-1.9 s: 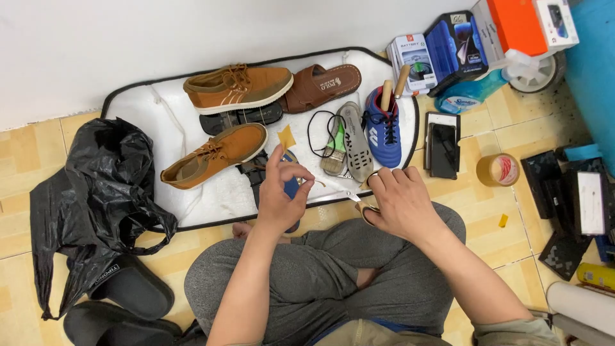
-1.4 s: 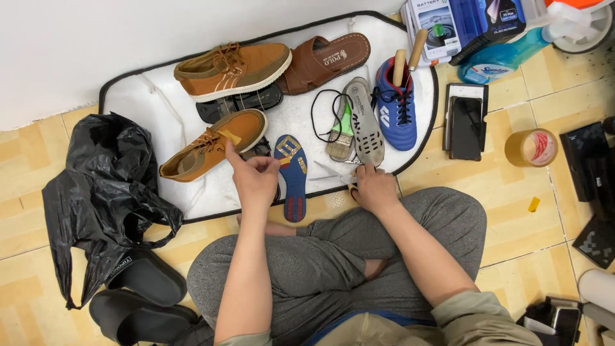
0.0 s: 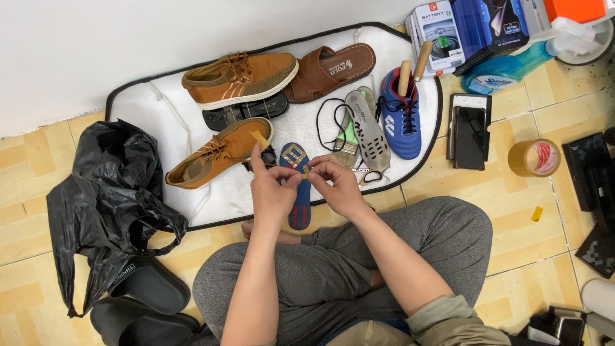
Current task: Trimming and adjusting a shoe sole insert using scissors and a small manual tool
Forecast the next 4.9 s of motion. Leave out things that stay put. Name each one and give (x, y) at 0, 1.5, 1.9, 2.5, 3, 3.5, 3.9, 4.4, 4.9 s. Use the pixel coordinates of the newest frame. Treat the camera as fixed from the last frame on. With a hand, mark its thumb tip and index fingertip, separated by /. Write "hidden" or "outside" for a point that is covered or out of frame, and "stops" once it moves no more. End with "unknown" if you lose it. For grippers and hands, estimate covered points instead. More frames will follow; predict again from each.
blue shoe sole insert with red pads: (300, 190) (302, 169) (286, 188) (288, 197) (290, 196) (289, 195) (291, 193) (292, 193) (288, 196)
narrow strip of yellow tape: (305, 176) hidden (314, 192) (295, 216) (283, 215) (283, 206) (287, 209) stops
left hand: (296, 178)/(255, 148) (264, 163)/(263, 146) (224, 182)/(277, 151) (238, 177)/(270, 151) (242, 175)/(274, 149) (244, 176)/(278, 151) (254, 177)/(274, 150) (282, 198)/(270, 155) (275, 197)/(264, 157)
right hand: (307, 175)/(308, 176) (305, 211)/(344, 165) (292, 229)/(330, 190) (302, 215)/(303, 217) (293, 211)/(291, 213) (293, 201)/(292, 204) (294, 203)/(294, 206) (297, 197)/(297, 203) (297, 201)/(297, 208)

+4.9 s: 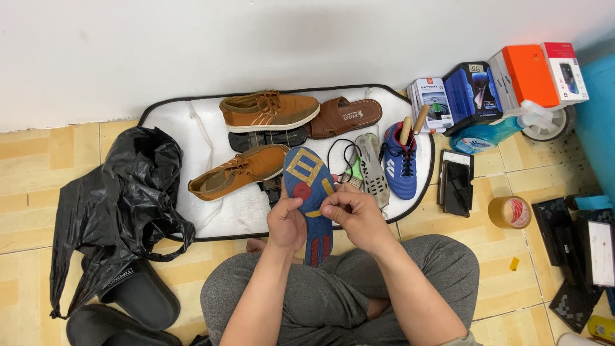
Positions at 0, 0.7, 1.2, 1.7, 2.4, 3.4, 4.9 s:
blue shoe sole insert with red pads: (312, 204) (320, 205) (327, 209) hidden hidden hidden hidden
left hand: (305, 199)/(301, 164) (311, 212)/(309, 177) (315, 209)/(310, 174) (313, 207)/(296, 162) (307, 208)/(293, 166) (296, 197)/(290, 167) (283, 188)/(293, 164)
right hand: (322, 207)/(321, 214) (321, 204)/(319, 210) (320, 203)/(320, 208) (320, 203)/(319, 208) (318, 207)/(321, 208) (326, 193)/(329, 178) (321, 199)/(324, 182)

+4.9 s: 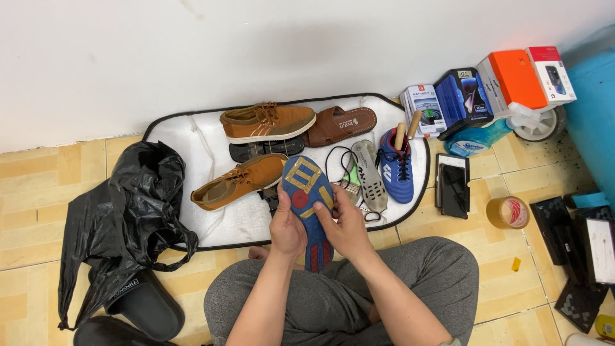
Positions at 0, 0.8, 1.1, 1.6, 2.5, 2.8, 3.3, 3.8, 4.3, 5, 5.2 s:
blue shoe sole insert with red pads: hidden hidden (402, 243) (354, 211) (350, 221) (334, 206) stops
gold-handled scissors: (367, 213) (367, 213) (367, 213) (367, 213) (387, 229) (402, 231) (479, 235) (477, 247) (426, 190) hidden hidden
wide piece of yellow tape: hidden (343, 180) (357, 182) hidden hidden (380, 203) (404, 195) (395, 193) (371, 193) (352, 203) (351, 205)
narrow strip of yellow tape: (307, 212) (316, 231) (325, 224) hidden hidden hidden hidden hidden hidden hidden hidden
left hand: (282, 194)/(292, 171) (289, 194)/(321, 189) (314, 184)/(349, 192) (303, 183)/(302, 190) (308, 200)/(287, 198) (306, 203)/(302, 198) (349, 220)/(324, 191) (346, 205)/(362, 204) (339, 199)/(354, 197) (337, 205)/(339, 201) (340, 208)/(341, 207)
right hand: (318, 202)/(321, 187) (348, 186)/(345, 188) (361, 188)/(360, 193) (364, 245)/(375, 214) (361, 241)/(370, 214) (372, 233)/(380, 208) (382, 225)/(406, 203) (359, 237)/(399, 200) (352, 241)/(375, 197) (363, 276)/(359, 208) (362, 272)/(356, 211)

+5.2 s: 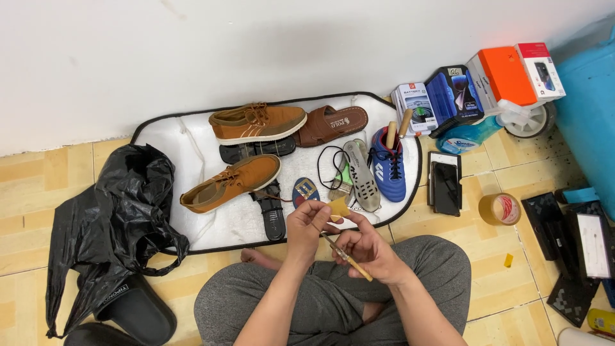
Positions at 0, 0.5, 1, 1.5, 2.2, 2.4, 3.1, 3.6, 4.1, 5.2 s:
gold-handled scissors: (338, 251) (351, 222) (335, 206) (357, 200) (353, 211) (351, 213) (340, 249) stops
wide piece of yellow tape: (338, 207) (315, 209) (330, 234) (339, 218) (319, 207) (304, 203) (312, 216) stops
left hand: (328, 211)/(329, 209) (306, 207)/(307, 208) (324, 229)/(323, 231) (311, 208)/(305, 188) (310, 206)/(310, 207) (294, 202)/(298, 205) (303, 212)/(302, 215) stops
right hand: (350, 275)/(343, 213) (347, 254)/(351, 200) (329, 232)/(338, 199) (344, 216)/(356, 190) (327, 219)/(344, 201) (326, 227)/(343, 205) (345, 268)/(335, 228) (338, 266)/(334, 229) stops

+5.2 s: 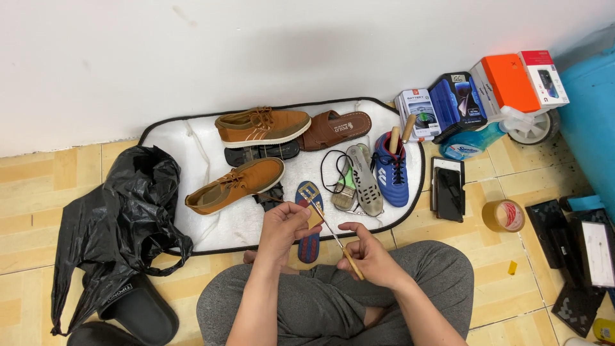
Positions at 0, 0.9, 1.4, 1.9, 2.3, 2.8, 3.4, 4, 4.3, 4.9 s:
blue shoe sole insert with red pads: (308, 227) (308, 227) (308, 227) (308, 227) (308, 227) (308, 227) (308, 227) (311, 217) (313, 215) (296, 204)
gold-handled scissors: (342, 248) (339, 253) (346, 253) (344, 256) (357, 230) (349, 247) stops
wide piece of yellow tape: (313, 216) (288, 189) (299, 195) (287, 186) (263, 185) (281, 184) (255, 182) (248, 187) (252, 191) (242, 189)
narrow strip of yellow tape: hidden (314, 217) (317, 222) (309, 213) (290, 203) (306, 213) (323, 207) (329, 210) (332, 212) (331, 202)
left hand: (307, 210)/(306, 215) (273, 197)/(284, 191) (293, 207)/(296, 194) (289, 207)/(282, 188) (272, 205)/(258, 188) (288, 203)/(276, 187) (279, 200)/(252, 185) (271, 201)/(243, 190) (286, 201)/(249, 195) (299, 200)/(240, 193)
right hand: (338, 267)/(338, 227) (341, 279)/(333, 231) (342, 280)/(340, 224) (350, 290)/(338, 233) (375, 240)/(360, 226) (339, 227)/(337, 221) (328, 204)/(327, 206) (303, 249)/(325, 218) (313, 241)/(336, 215) (300, 251)/(334, 207)

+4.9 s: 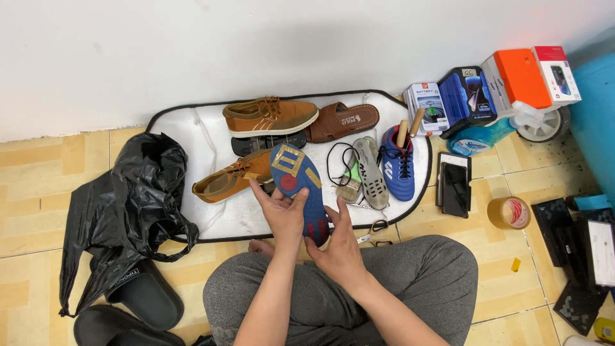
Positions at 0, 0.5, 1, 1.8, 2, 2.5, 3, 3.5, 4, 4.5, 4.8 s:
blue shoe sole insert with red pads: (305, 192) (312, 196) (317, 193) (317, 197) (318, 201) (318, 202) (320, 196) (325, 187) (320, 177) stops
wide piece of yellow tape: (251, 176) (259, 173) (261, 167) (265, 165) (279, 164) (284, 164) (284, 163) (285, 163) (286, 164) stops
narrow strip of yellow tape: (312, 199) (310, 194) (315, 196) (313, 198) (314, 200) (312, 200) (316, 193) (319, 182) (315, 176) (317, 181) (321, 181)
narrow strip of yellow tape: (339, 191) (341, 160) (340, 146) (338, 151) (340, 160) (340, 163) (358, 160) (373, 153) (369, 173) (332, 206) (330, 205)
left hand: (307, 189)/(248, 180) (304, 194)/(257, 176) (302, 193)/(261, 172) (301, 192)/(262, 169) (302, 193)/(274, 170) (301, 194)/(279, 172) (305, 190)/(281, 167) (323, 200)/(298, 165) (329, 213)/(289, 162) (333, 215)/(288, 168) (336, 214)/(289, 168)
right hand: (307, 239)/(343, 197) (330, 187)/(347, 163) (326, 178)/(345, 150) (342, 176)/(343, 156) (336, 197)/(344, 162) (341, 203)/(346, 167) (337, 202)/(361, 166) (341, 194)/(376, 159) (368, 190)/(372, 177) (340, 203)/(338, 207) (340, 200)/(337, 206)

